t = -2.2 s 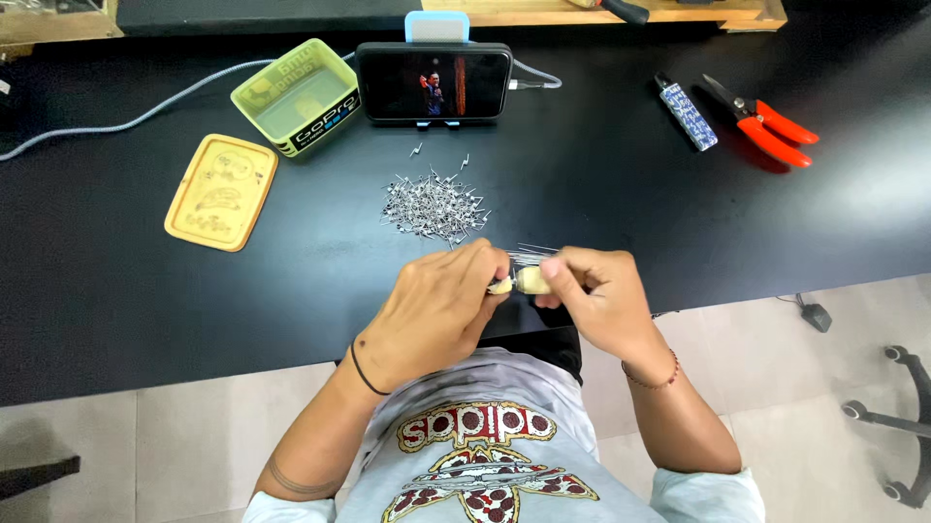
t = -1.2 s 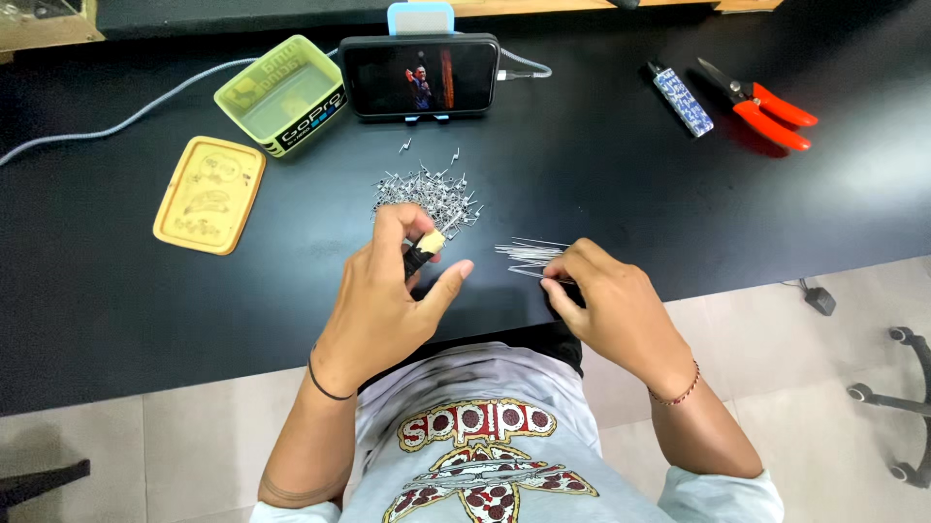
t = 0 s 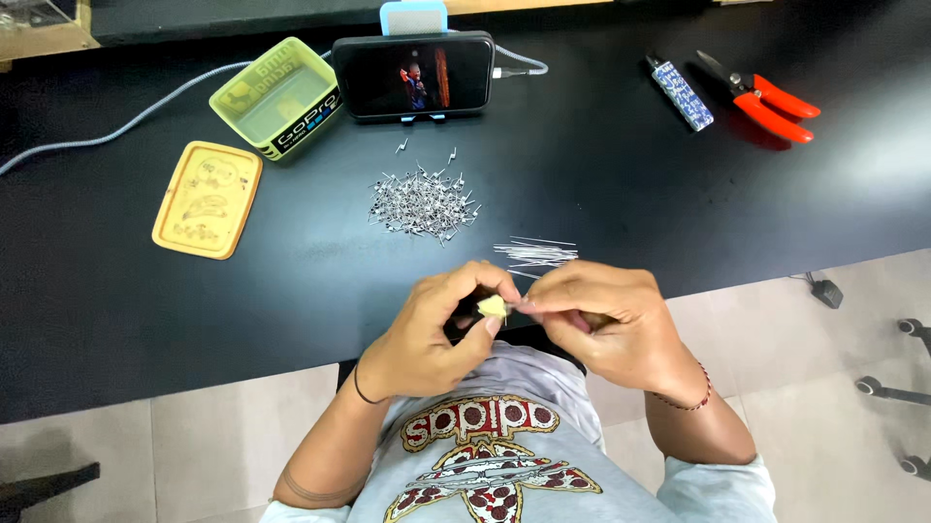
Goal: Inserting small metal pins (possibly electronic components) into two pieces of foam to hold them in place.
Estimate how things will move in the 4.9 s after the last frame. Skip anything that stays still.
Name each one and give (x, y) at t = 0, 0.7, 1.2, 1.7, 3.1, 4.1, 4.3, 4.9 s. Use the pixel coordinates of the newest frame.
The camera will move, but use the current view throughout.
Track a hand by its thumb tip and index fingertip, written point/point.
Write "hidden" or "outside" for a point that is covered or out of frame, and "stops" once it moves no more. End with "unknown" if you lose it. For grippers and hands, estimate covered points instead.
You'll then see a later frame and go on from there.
black-handled winding tool with yellow tip and metal rod: (492, 307) (483, 289) (491, 293) (494, 292) (490, 283) (400, 245) (406, 254) (494, 344)
stubby pale yellow cylindrical tool: (594, 318) (542, 277) (528, 287) (530, 289) (527, 274) hidden hidden hidden
thin metal wire pin: (512, 307) (506, 288) (512, 320) (508, 308) (507, 278) hidden hidden hidden
thin metal wire pin: hidden hidden hidden hidden hidden (529, 271) (527, 271) (517, 335)
left hand: (502, 318)/(510, 299) (497, 301)/(501, 280) (501, 307)/(504, 284) (495, 301)/(507, 284) (497, 295)/(489, 274) (425, 249)/(397, 229) (430, 257)/(405, 237) (501, 353)/(507, 336)
right hand: (538, 308)/(522, 316) (547, 295)/(544, 260) (537, 297)/(536, 273) (535, 300)/(537, 278) (535, 274)/(530, 263) (556, 286)/(558, 284) (553, 282)/(554, 285) (542, 309)/(523, 320)

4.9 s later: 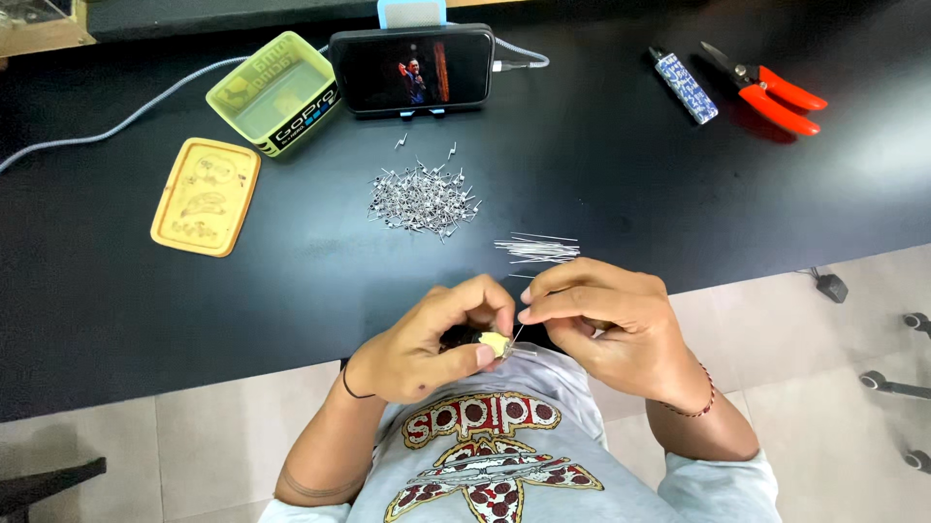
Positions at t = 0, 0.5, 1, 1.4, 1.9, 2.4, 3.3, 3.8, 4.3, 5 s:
black-handled winding tool with yellow tip and metal rod: (493, 343) (490, 319) (477, 296) (479, 305) (473, 297) (490, 293) (498, 294) (496, 287) (493, 285) (419, 224)
stubby pale yellow cylindrical tool: hidden hidden (582, 314) (573, 299) (561, 279) (526, 286) (533, 287) (532, 283) (528, 277) hidden
thin metal wire pin: (516, 334) (510, 320) (508, 308) (503, 306) (507, 301) (506, 294) (513, 290) (511, 284) (508, 278) hidden
left hand: (499, 352)/(506, 335) (496, 329)/(506, 316) (491, 302)/(503, 285) (483, 316)/(497, 303) (493, 310)/(497, 289) (508, 305)/(509, 288) (500, 304)/(506, 286) (497, 296)/(508, 277) (495, 289)/(490, 282) (445, 261)/(407, 209)
right hand: (541, 307)/(522, 319) (544, 304)/(520, 313) (526, 320)/(513, 306) (527, 308)/(515, 318) (562, 297)/(562, 286) (539, 294)/(535, 272) (541, 264)/(553, 296) (542, 249)/(547, 300) (541, 247)/(548, 297) (552, 282)/(538, 271)

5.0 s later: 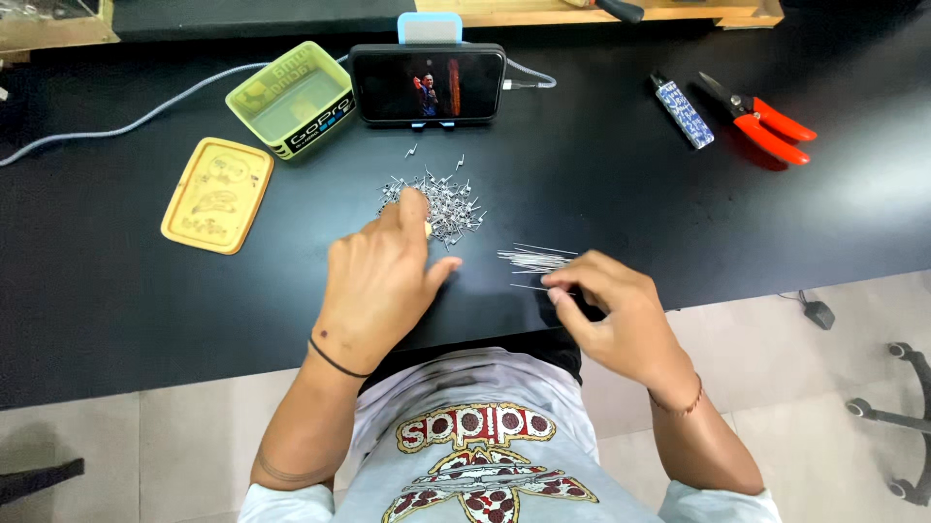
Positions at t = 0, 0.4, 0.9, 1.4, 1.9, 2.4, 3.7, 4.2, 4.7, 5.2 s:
black-handled winding tool with yellow tip and metal rod: (428, 230) (425, 220) (499, 339) (504, 341) (483, 292) (494, 294) (495, 290) (493, 284) (485, 272) (446, 237)
stubby pale yellow cylindrical tool: hidden hidden hidden hidden hidden (534, 288) (531, 286) (529, 279) (552, 256) hidden
thin metal wire pin: (531, 288) (515, 315) (531, 332) (525, 332) (516, 301) (519, 304) (506, 303) (506, 293) (508, 268) hidden
left hand: (451, 268)/(417, 215) (458, 247)/(422, 208) (505, 350)/(510, 328) (508, 349)/(518, 334) (496, 299)/(506, 278) (510, 307)/(511, 290) (498, 302)/(506, 281) (496, 296)/(505, 269) (494, 295)/(479, 256) (474, 270)/(441, 214)
right hand: (554, 292)/(541, 280) (531, 334)/(533, 330) (556, 309)/(540, 315) (547, 308)/(531, 323) (542, 321)/(515, 300) (540, 304)/(544, 271) (538, 296)/(545, 277) (539, 290)/(541, 267) (562, 259)/(551, 239) (555, 270)/(553, 274)

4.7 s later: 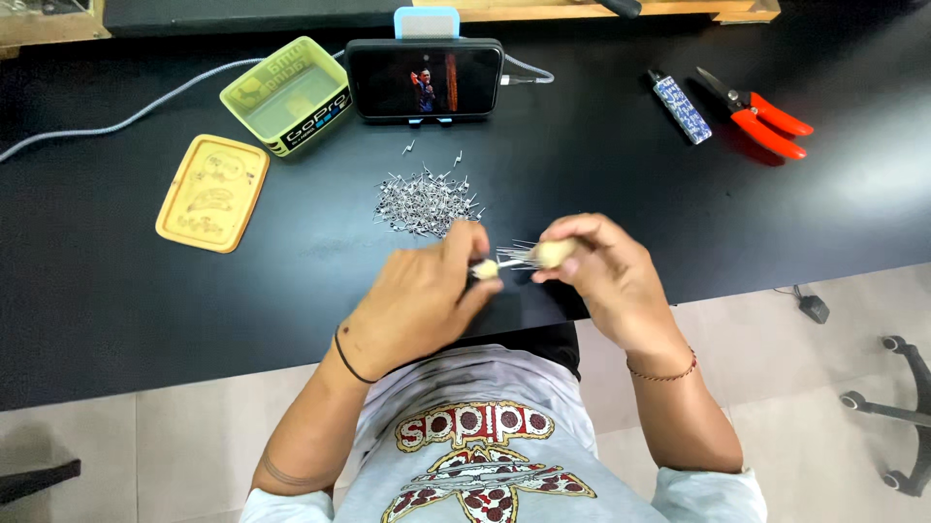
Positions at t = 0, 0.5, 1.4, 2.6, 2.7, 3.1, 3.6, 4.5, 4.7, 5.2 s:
black-handled winding tool with yellow tip and metal rod: (484, 269) (445, 234) (507, 339) (499, 292) (499, 293) (510, 303) (506, 295) (500, 286) (499, 283) (482, 262)
stubby pale yellow cylindrical tool: (551, 253) hidden hidden (535, 285) (536, 286) (543, 298) (540, 291) (534, 280) (534, 277) (574, 250)
thin metal wire pin: hidden (531, 264) (526, 332) (515, 296) (515, 297) (523, 290) (521, 295) (515, 280) (515, 276) (504, 255)
left hand: (493, 292)/(478, 253) (474, 267)/(440, 210) (511, 345)/(517, 332) (513, 305)/(516, 288) (513, 304)/(516, 287) (508, 310)/(532, 273) (500, 306)/(530, 279) (499, 288)/(491, 284) (499, 284)/(489, 284) (493, 284)/(476, 252)
right hand: (561, 255)/(550, 236) (554, 267)/(553, 271) (548, 312)/(532, 325) (542, 303)/(545, 271) (543, 298)/(540, 279) (556, 260)/(572, 318) (552, 257)/(545, 305) (548, 255)/(551, 306) (545, 247)/(542, 298) (582, 257)/(563, 229)

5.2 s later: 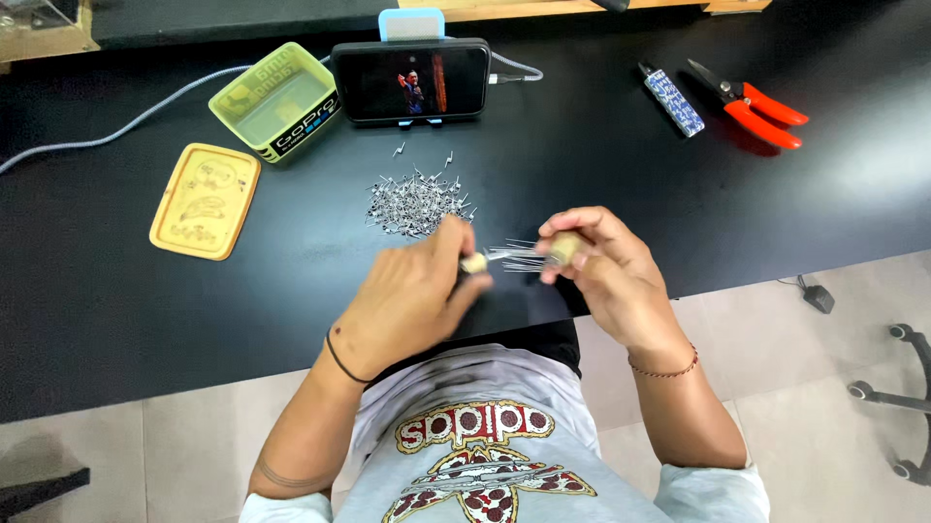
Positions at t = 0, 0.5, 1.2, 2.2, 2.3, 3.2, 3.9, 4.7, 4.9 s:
black-handled winding tool with yellow tip and metal rod: (473, 263) (434, 223) (500, 338) (482, 291) (483, 287) (491, 293) (490, 290) (485, 283) (445, 236)
stubby pale yellow cylindrical tool: (564, 248) hidden hidden (548, 276) (545, 275) (524, 287) (526, 285) (525, 275) (568, 258)
thin metal wire pin: hidden (522, 269) (518, 334) (507, 294) (508, 290) (504, 305) (507, 286) (501, 274) hidden
left hand: (485, 285)/(467, 253) (464, 259)/(431, 210) (505, 348)/(509, 330) (498, 304)/(499, 281) (496, 303)/(502, 280) (489, 302)/(510, 284) (497, 298)/(491, 291) (486, 303)/(482, 275) (459, 265)/(434, 222)
right hand: (573, 255)/(553, 228) (548, 272)/(549, 278) (547, 308)/(527, 322) (542, 293)/(552, 266) (545, 290)/(546, 255) (531, 304)/(533, 283) (539, 254)/(551, 307) (530, 278)/(525, 256) (560, 258)/(538, 240)

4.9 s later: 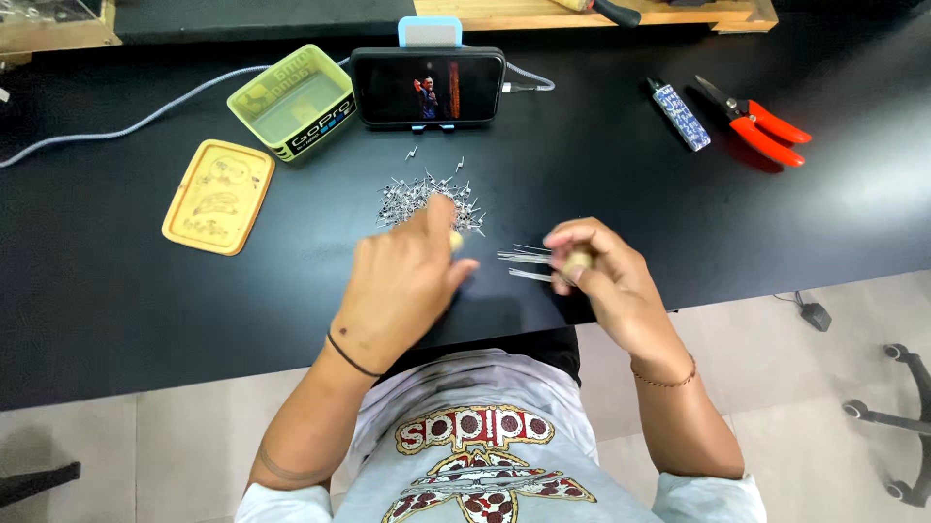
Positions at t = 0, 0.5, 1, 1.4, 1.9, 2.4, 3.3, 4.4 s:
black-handled winding tool with yellow tip and metal rod: (455, 240) (434, 239) (496, 333) (506, 342) (489, 295) (496, 291) (503, 296) (502, 287)
stubby pale yellow cylindrical tool: (576, 264) hidden hidden hidden (565, 308) (551, 280) (536, 294) (535, 280)
thin metal wire pin: hidden (531, 273) (524, 329) (525, 334) (519, 304) (519, 296) (515, 307) (515, 290)
left hand: (467, 268)/(446, 225) (467, 258)/(431, 223) (500, 346)/(507, 322) (510, 351)/(514, 334) (501, 301)/(513, 285) (503, 304)/(514, 283) (501, 305)/(515, 289) (502, 289)/(501, 282)
right hand: (568, 264)/(546, 247) (552, 275)/(551, 279) (551, 308)/(533, 314) (550, 306)/(533, 324) (551, 318)/(530, 298) (556, 296)/(554, 257) (540, 305)/(538, 283) (549, 281)/(549, 272)

